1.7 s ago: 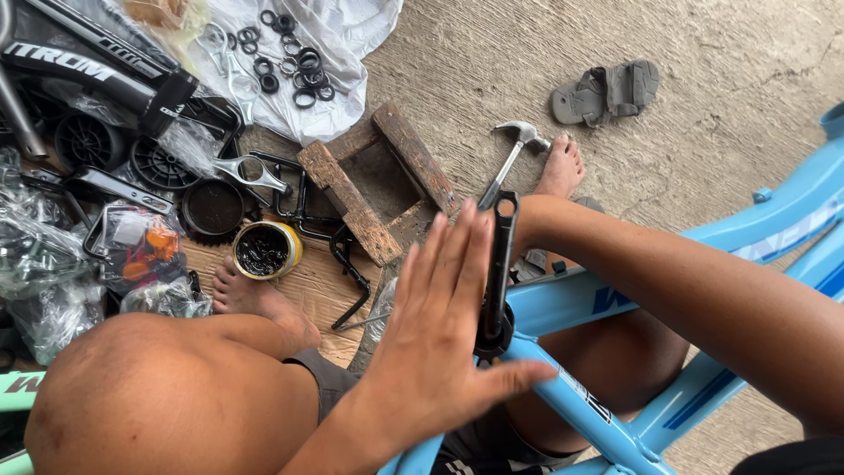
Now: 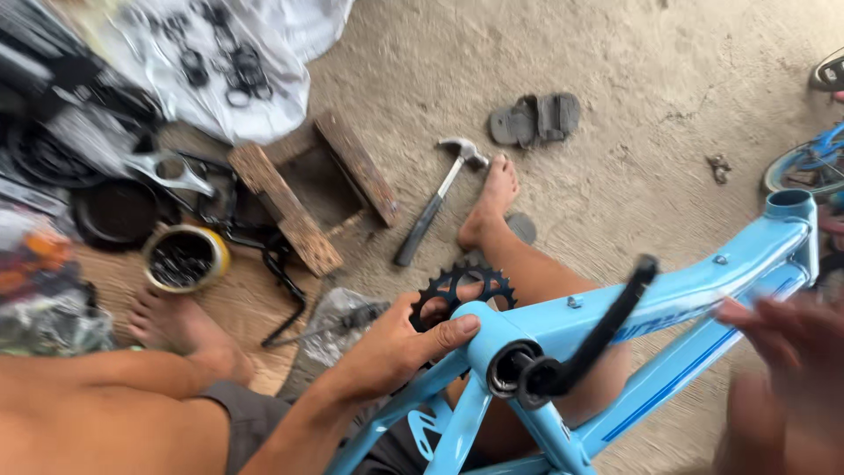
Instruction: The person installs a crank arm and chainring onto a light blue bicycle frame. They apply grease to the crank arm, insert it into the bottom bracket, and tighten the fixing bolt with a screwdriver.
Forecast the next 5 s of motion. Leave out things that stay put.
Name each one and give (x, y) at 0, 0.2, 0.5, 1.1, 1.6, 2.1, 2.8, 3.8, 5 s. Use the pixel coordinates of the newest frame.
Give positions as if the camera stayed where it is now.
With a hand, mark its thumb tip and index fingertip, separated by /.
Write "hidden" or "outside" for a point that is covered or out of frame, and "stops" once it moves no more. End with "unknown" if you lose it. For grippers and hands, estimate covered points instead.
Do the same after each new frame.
light blue bicycle frame: (554, 327) (555, 312) (547, 308) (536, 362) (567, 398) (567, 399) (557, 403) (550, 397) (543, 393)
black crank arm: (604, 332) (651, 343) (682, 358) (650, 410) (643, 428) (637, 419) (622, 428) (615, 419) (622, 437)
black toothed chainring: (462, 293) (461, 276) (453, 275) (478, 336) (549, 366) (555, 365) (547, 374) (541, 366) (498, 366)
black threaded bearing ring: (537, 383) (556, 391) (587, 416) (581, 466) outside outside outside outside outside
left hand: (473, 324)/(492, 306) (472, 312)/(480, 277) (486, 296)/(487, 271) (479, 386)/(487, 296) (531, 402)/(540, 343) (530, 404)/(536, 343) (523, 411)/(533, 350) (518, 406)/(525, 346) (495, 384)/(504, 345)
right hand: (739, 325)/(802, 263) (666, 414)/(712, 377) (601, 446)/(633, 432) outside/(605, 458) (576, 472)/(624, 469) (582, 474)/(627, 470) outside outside/(606, 474) outside/(569, 474)

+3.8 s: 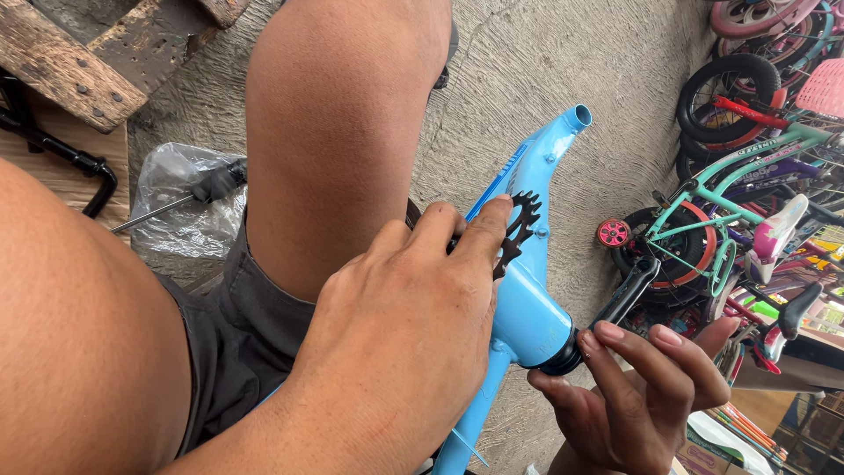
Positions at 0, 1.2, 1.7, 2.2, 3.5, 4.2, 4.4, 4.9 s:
light blue bicycle frame: (527, 274) (512, 266) (512, 264) (515, 262) (522, 266) (526, 267) stops
black crank arm: (624, 297) (609, 305) (614, 307) (618, 305) (629, 308) (637, 310) (639, 309) (646, 309)
black toothed chainring: (514, 234) (450, 239) (451, 242) (459, 238) (466, 240) stops
black threaded bearing ring: (564, 354) (514, 349) (523, 354) (527, 353) (530, 353) (538, 358) stops
left hand: (484, 293)/(488, 205) (450, 270)/(453, 205) (452, 272)/(451, 209) (456, 273)/(456, 211) (464, 273)/(463, 211) (465, 275)/(466, 212) stops
right hand: (524, 363)/(576, 339) (497, 364)/(529, 341) (498, 375)/(533, 347) (497, 365)/(545, 340) (499, 383)/(550, 332) (509, 376)/(553, 338) (508, 394)/(558, 332) (507, 391)/(564, 331)

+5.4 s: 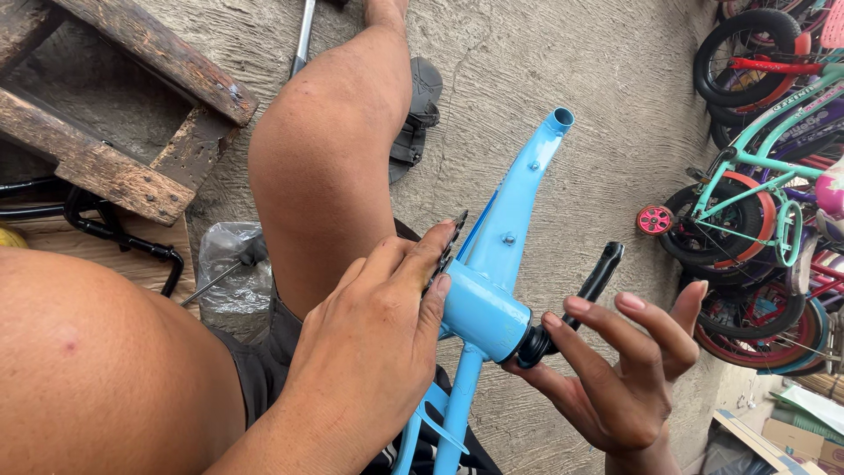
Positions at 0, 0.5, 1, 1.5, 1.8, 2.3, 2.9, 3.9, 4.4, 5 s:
right hand: (509, 371)/(545, 332) (510, 364)/(546, 334) (519, 360)/(552, 339) (520, 360)/(550, 337) (524, 360)/(551, 344) (525, 365)/(550, 347) (527, 361)/(552, 353) (511, 373)/(568, 325) (509, 375)/(580, 325) (528, 345)/(552, 344)

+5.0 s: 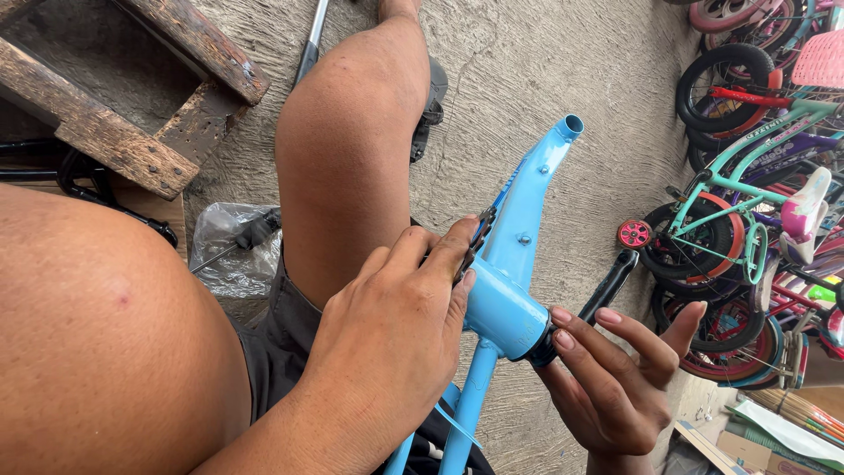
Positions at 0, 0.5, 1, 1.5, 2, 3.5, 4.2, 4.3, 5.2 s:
right hand: (532, 342)/(558, 341) (519, 357)/(565, 331) (519, 354)/(560, 329) (517, 355)/(562, 326) (518, 359)/(559, 333) (523, 356)/(563, 344) (522, 370)/(577, 347) (524, 363)/(565, 346) (528, 355)/(567, 351)

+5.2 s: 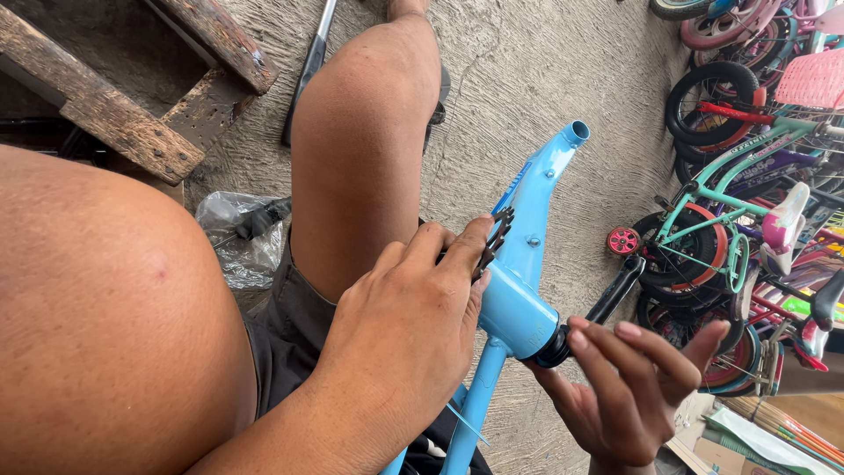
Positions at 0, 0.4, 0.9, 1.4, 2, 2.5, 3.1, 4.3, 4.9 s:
light blue bicycle frame: (524, 270) (524, 269) (522, 268) (525, 259) (527, 258) (527, 264) (525, 262) (523, 263) (473, 252)
black crank arm: (612, 296) (610, 300) (609, 300) (614, 298) (622, 285) (624, 287) (625, 286) (618, 285) (549, 265)
black toothed chainring: (493, 243) (492, 242) (488, 244) (467, 237) (463, 237) (465, 239) (462, 238) (456, 238) (390, 227)
black threaded bearing ring: (554, 346) (556, 344) (554, 344) (554, 335) (552, 333) (529, 333) (527, 332) (524, 331) (497, 323)
left hand: (487, 290)/(479, 225) (486, 286)/(479, 222) (487, 279)/(481, 217) (469, 264)/(470, 205) (468, 259)/(467, 199) (469, 263)/(468, 206) (468, 259)/(463, 206) (459, 257)/(462, 216) (390, 246)/(411, 207)
right hand: (536, 349)/(575, 345) (521, 445)/(568, 384) (516, 449)/(563, 386) (543, 408)/(596, 350) (513, 374)/(568, 317) (512, 357)/(551, 316) (494, 355)/(550, 311) (505, 345)/(539, 318) (506, 349)/(504, 318)

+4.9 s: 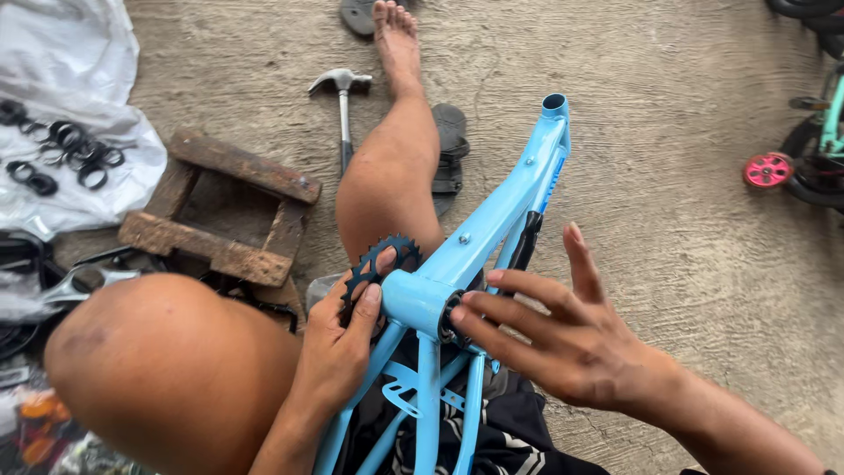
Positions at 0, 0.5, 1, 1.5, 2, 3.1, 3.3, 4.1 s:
light blue bicycle frame: (451, 269) (384, 300) (359, 290) (326, 293) (315, 286) stops
black crank arm: (521, 257) (436, 267) (385, 275) (350, 272) (341, 264) stops
black toothed chainring: (378, 274) (307, 323) (296, 315) (271, 316) (265, 315) stops
black threaded bearing ring: (460, 321) (382, 369) (352, 340) (308, 335) (303, 329) (313, 322) (295, 325) (313, 322)
left hand: (379, 288)/(394, 255) (302, 342)/(317, 304) (294, 339)/(306, 306) (268, 336)/(280, 304) (263, 333)/(273, 299) stops
right hand: (484, 338)/(453, 315) (417, 387)/(390, 357) (348, 371)/(351, 313) (311, 365)/(299, 304) (299, 366)/(307, 300) (311, 356)/(310, 299) (294, 358)/(297, 293) (309, 363)/(309, 295)

